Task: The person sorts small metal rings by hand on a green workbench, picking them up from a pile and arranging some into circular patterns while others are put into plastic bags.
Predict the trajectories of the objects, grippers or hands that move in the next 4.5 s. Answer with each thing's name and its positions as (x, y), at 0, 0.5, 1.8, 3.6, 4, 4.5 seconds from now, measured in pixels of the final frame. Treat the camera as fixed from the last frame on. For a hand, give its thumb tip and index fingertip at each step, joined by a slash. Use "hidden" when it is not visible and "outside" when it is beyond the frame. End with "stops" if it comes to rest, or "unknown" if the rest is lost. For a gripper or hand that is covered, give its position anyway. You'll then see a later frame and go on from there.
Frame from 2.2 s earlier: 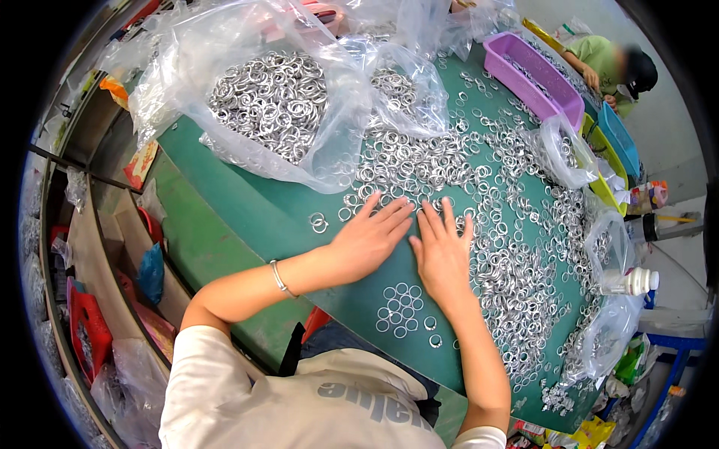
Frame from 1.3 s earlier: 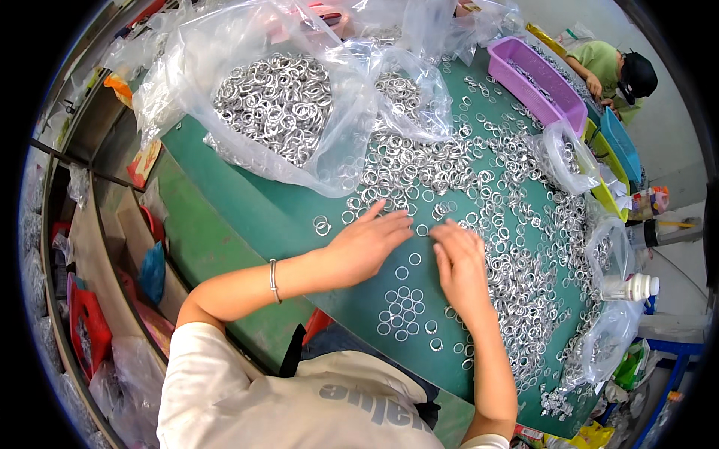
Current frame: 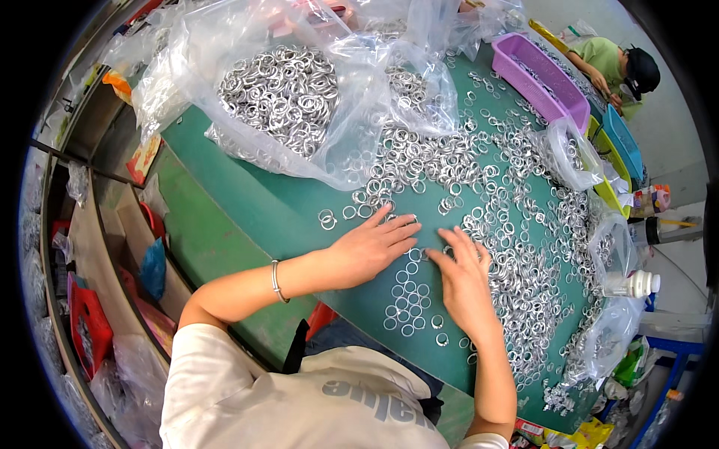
left hand: (379, 249)/(408, 234) (377, 252)/(406, 230) (395, 282)/(423, 269) (396, 281)/(403, 277) (404, 272)/(408, 266) (405, 272)/(407, 265)
right hand: (448, 273)/(434, 246) (437, 273)/(438, 248) (452, 245)/(458, 235) (426, 287)/(426, 272) (431, 294)/(430, 281) (436, 293)/(435, 283)

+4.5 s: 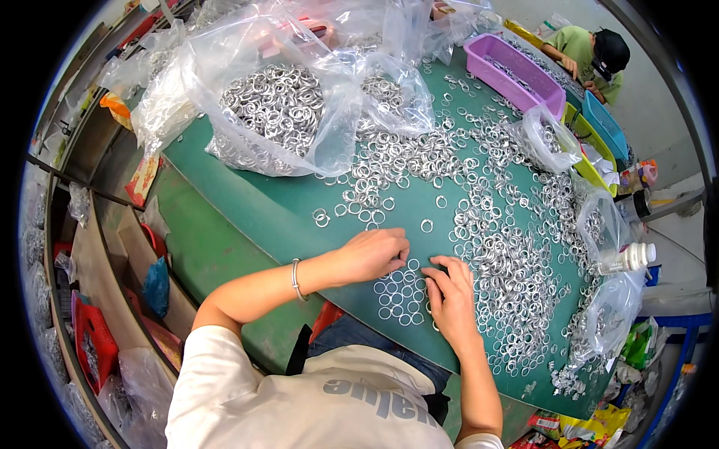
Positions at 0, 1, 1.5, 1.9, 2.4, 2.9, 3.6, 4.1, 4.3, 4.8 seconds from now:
bunch of thin silver rings: (401, 295) (401, 295) (394, 294) (379, 300) (355, 329) (366, 335) (392, 173) hidden hidden hidden
left hand: (398, 265)/(400, 258) (272, 296)/(285, 294) (377, 307)/(402, 340) (377, 303)/(408, 344) (375, 316)/(386, 327) (386, 322)/(394, 331) (392, 152)/(405, 149) (416, 116)/(411, 101) (449, 284)/(467, 267) (436, 287)/(470, 279)
right hand: (429, 282)/(427, 271) (463, 332)/(476, 317) (389, 318)/(407, 275) (370, 325)/(365, 281) (362, 361)/(358, 337) (363, 356)/(364, 349) (414, 324)/(411, 323) (445, 335)/(447, 331) (465, 345)/(500, 334) (473, 307)/(479, 283)

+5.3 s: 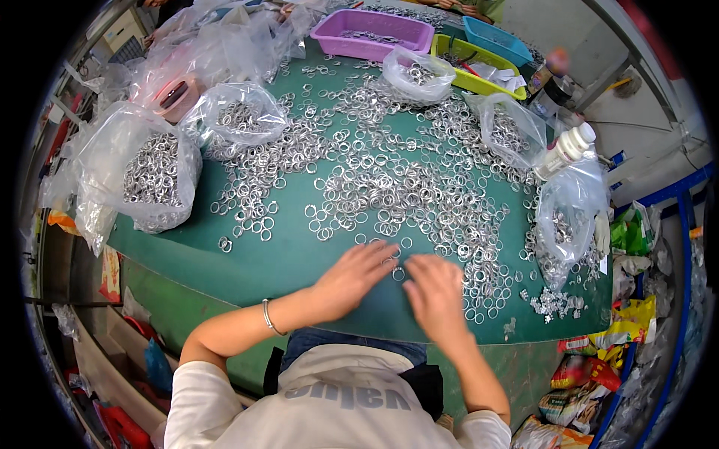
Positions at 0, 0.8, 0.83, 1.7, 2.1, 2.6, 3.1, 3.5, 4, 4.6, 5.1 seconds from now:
bunch of thick silver rings: hidden (334, 279) (333, 278) (322, 282) (302, 267) (298, 268) (293, 269) (289, 270) (301, 272) (303, 273) (284, 276)
left hand: (365, 287)/(392, 264) (339, 295)/(345, 278) (337, 294)/(343, 277) (325, 295)/(328, 278) (302, 284)/(311, 267) (301, 276)/(304, 258) (294, 281)/(295, 264) (291, 279)/(292, 261) (306, 290)/(302, 264) (308, 284)/(304, 273) (290, 290)/(285, 265)
right hand: (407, 287)/(410, 264) (368, 275)/(360, 251) (365, 279)/(356, 256) (345, 261)/(339, 249) (356, 274)/(353, 254) (377, 243)/(380, 230) (367, 241)/(370, 230) (365, 232)/(367, 224) (319, 281)/(316, 267) (381, 247)/(381, 241) (325, 276)/(320, 264)

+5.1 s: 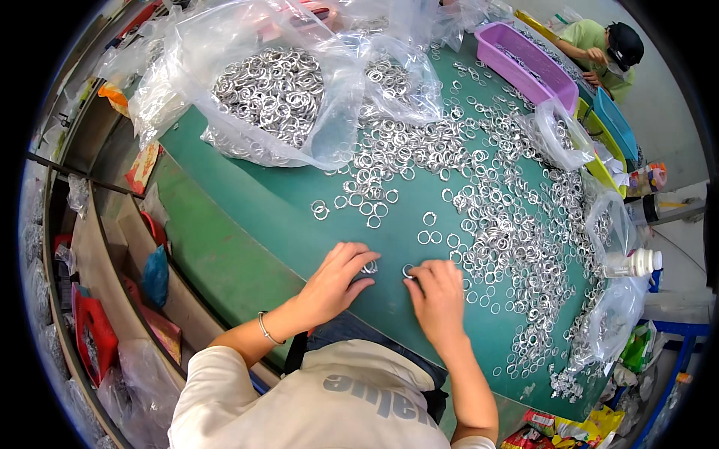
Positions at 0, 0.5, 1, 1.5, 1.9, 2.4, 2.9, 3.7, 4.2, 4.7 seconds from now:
left hand: (367, 283)/(377, 257) (374, 278)/(382, 264) (368, 280)/(374, 250) (374, 284)/(385, 264) (375, 283)/(385, 265) (379, 279)/(390, 271) (382, 275)/(393, 249) (386, 279)/(400, 262) (389, 278)/(396, 249) (390, 282)/(399, 254)
right hand: (408, 284)/(411, 271) (403, 259)/(416, 224) (387, 270)/(386, 256) (427, 233)/(431, 204) (410, 246)/(414, 222) (458, 230)/(460, 223) (423, 235)/(427, 232) (460, 226)/(467, 217) (401, 258)/(406, 255) (436, 232)/(442, 230)

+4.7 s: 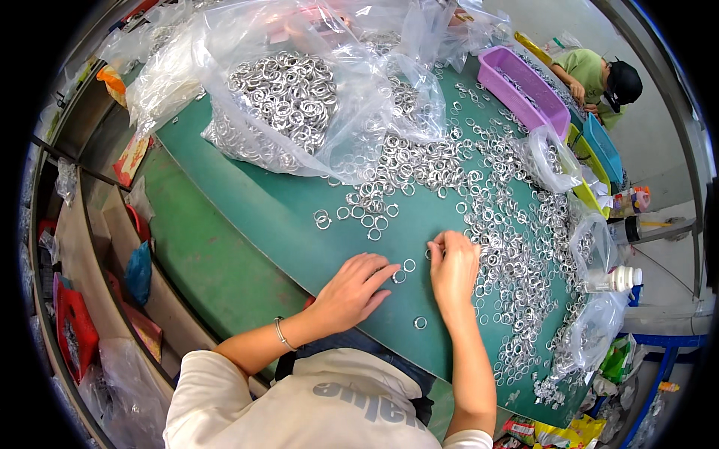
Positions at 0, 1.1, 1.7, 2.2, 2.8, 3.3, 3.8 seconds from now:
left hand: (384, 292)/(395, 266) (374, 284)/(391, 271) (415, 316)/(447, 294) (388, 319)/(425, 302) (399, 318)/(439, 310) (395, 323)/(422, 315) (410, 326)/(433, 312)
right hand: (430, 246)/(436, 244) (426, 322)/(439, 293) (430, 329)/(450, 302) (413, 338)/(436, 304) (414, 348)/(419, 335) (459, 341)/(462, 332) (441, 328)/(453, 310)

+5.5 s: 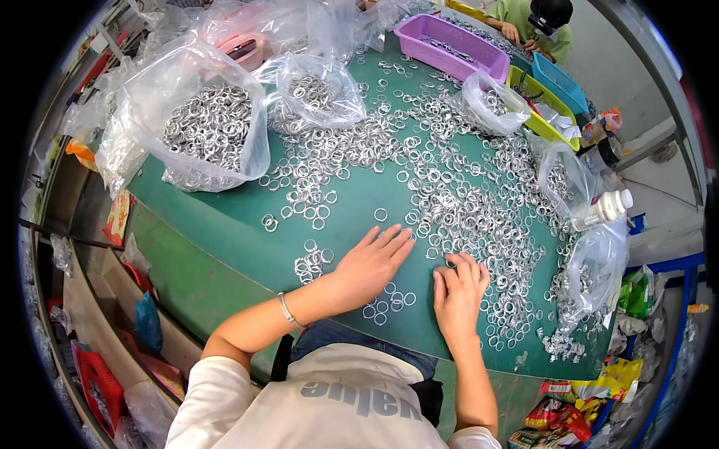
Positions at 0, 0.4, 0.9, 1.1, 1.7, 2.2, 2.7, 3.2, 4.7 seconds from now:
small bunch of thin silver rings: (386, 304) (386, 304) (386, 304) (386, 304) (386, 304) (394, 302) (412, 307) (406, 296) (406, 296)
left hand: (379, 271)/(404, 244) (368, 304)/(394, 280) (376, 311)/(401, 287) (382, 310)/(402, 287) (351, 310)/(365, 298) (382, 328)/(390, 291) (414, 328)/(421, 295) (418, 331)/(437, 319) (420, 336)/(439, 316)
right hand: (431, 279)/(436, 262) (432, 264)/(436, 251) (448, 256)/(457, 243) (419, 262)/(422, 242) (402, 313)/(408, 278) (462, 355)/(482, 338) (440, 341)/(474, 324) (428, 341)/(461, 320) (449, 313)/(475, 292)

